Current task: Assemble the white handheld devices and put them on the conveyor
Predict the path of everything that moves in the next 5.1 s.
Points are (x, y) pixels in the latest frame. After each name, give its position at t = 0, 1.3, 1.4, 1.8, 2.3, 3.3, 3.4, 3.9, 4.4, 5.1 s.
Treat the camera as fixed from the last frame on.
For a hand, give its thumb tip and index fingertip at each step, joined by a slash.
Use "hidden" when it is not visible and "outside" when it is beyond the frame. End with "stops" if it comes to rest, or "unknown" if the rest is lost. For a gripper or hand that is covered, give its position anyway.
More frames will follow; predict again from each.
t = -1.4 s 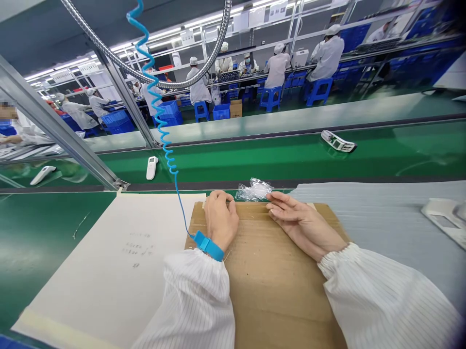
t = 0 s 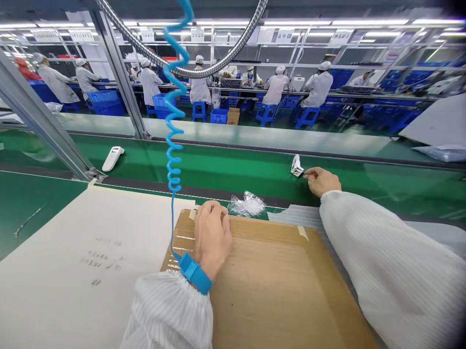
white handheld device body with circuit board: hidden (261, 227) (253, 223) (219, 203) (234, 206) (262, 216) (265, 216) (272, 217) (273, 220) (279, 226)
white plastic cover with window: hidden outside outside outside (456, 300) hidden hidden hidden hidden hidden
left hand: (223, 216)/(228, 217) (255, 235)/(258, 244) (249, 230)/(253, 238) (223, 208)/(227, 217) (242, 210)/(241, 219) (254, 225)/(255, 209) (257, 228)/(255, 211) (263, 229)/(264, 214) (267, 232)/(257, 210) (263, 235)/(260, 220)

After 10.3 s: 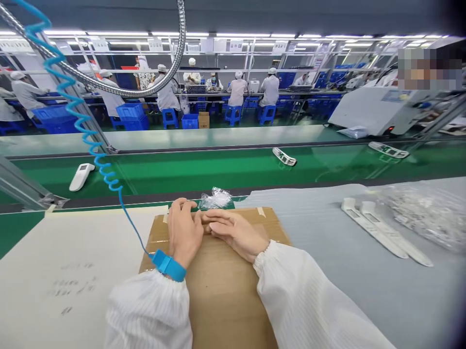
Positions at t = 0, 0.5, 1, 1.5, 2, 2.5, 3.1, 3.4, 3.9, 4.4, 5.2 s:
white handheld device body with circuit board: (285, 156) (285, 156) (285, 156) (285, 156) (285, 156) (241, 160) (218, 186) (216, 211) (201, 206) (188, 197) (186, 197)
left hand: (195, 214)/(196, 208) (195, 210)/(195, 206) (195, 210)/(195, 206) (195, 210)/(195, 207) (196, 209)/(195, 206) (195, 210)/(198, 207) (204, 205)/(200, 194) (220, 217)/(225, 212) (205, 210)/(209, 208) (201, 203)/(202, 200) (196, 205)/(197, 201)
right hand: (210, 225)/(206, 214) (218, 235)/(215, 212) (218, 232)/(217, 213) (218, 233)/(217, 214) (217, 234)/(216, 214) (248, 171)/(246, 165) (234, 167)/(230, 166) (233, 196)/(228, 191) (218, 192)/(217, 196) (210, 194)/(213, 195) (203, 189)/(210, 192)

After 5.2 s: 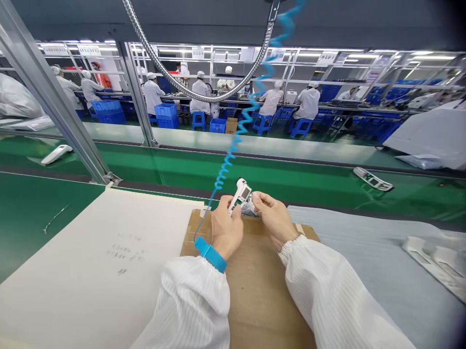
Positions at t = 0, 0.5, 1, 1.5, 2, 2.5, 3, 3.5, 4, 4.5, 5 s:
white handheld device body with circuit board: (240, 197) (244, 196) (243, 196) (246, 198) (243, 202) (251, 212) (243, 206) (227, 198) (227, 197) (243, 198) (257, 209)
white plastic cover with window: (432, 269) (432, 269) (432, 269) (432, 269) (432, 269) (432, 269) (432, 269) (432, 269) (438, 256) (351, 215) (276, 212)
left hand: (236, 207)/(237, 202) (235, 208)/(238, 205) (246, 204)/(243, 202) (242, 209)/(244, 205) (238, 213)/(240, 209) (245, 221)/(250, 221) (239, 213)/(242, 215) (224, 205)/(225, 204) (235, 204)/(230, 204) (256, 203)/(245, 201) (255, 216)/(254, 204)
right hand: (251, 192)/(250, 196) (248, 193)/(252, 205) (252, 193)/(251, 194) (253, 195)/(252, 198) (256, 199)/(255, 200) (256, 203)/(253, 206) (258, 204)/(256, 207) (263, 209)/(264, 208) (408, 233)/(398, 226) (343, 198)/(335, 196) (271, 212)/(262, 202)

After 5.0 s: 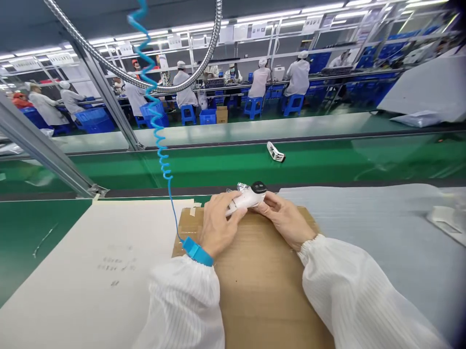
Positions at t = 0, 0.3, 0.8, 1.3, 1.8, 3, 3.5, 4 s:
white handheld device body with circuit board: (245, 199) (273, 196) (310, 206) hidden hidden (124, 168) stops
white handheld device body with circuit board: (275, 152) (275, 152) (275, 152) (275, 152) (275, 152) (244, 161) (267, 216) (248, 210)
white plastic cover with window: (246, 205) (286, 201) (303, 210) hidden hidden (124, 168) stops
left hand: (241, 207)/(240, 194) (245, 209)/(243, 195) (276, 227)/(265, 213) (265, 214)/(256, 195) (254, 215)/(251, 206) (234, 169)/(229, 161) (243, 201)/(240, 192) (237, 216)/(241, 212)
right hand: (256, 201)/(249, 191) (262, 199)/(252, 191) (285, 184)/(269, 195) (265, 192)/(252, 198) (283, 183)/(272, 190) (265, 192)/(257, 195) (251, 208)/(244, 206) (258, 206)/(255, 210)

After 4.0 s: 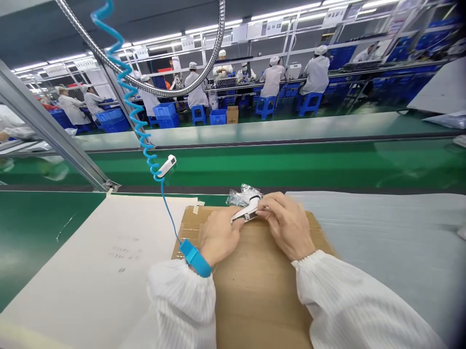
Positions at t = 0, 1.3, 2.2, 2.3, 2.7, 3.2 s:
white handheld device body with circuit board: (247, 210) (224, 193) (252, 200) (254, 200) (254, 199) (264, 208)
white plastic cover with window: (462, 233) (444, 225) (255, 206) (258, 205) (260, 203) (270, 210)
left hand: (239, 217)/(243, 213) (231, 198)/(232, 199) (250, 210)/(249, 196) (252, 213)/(251, 197) (253, 211)/(253, 198) (263, 223)/(252, 208)
right hand: (260, 208)/(257, 212) (393, 200)/(393, 198) (262, 202)/(261, 190) (261, 203)/(261, 191) (266, 198)/(262, 192) (279, 190)/(266, 198)

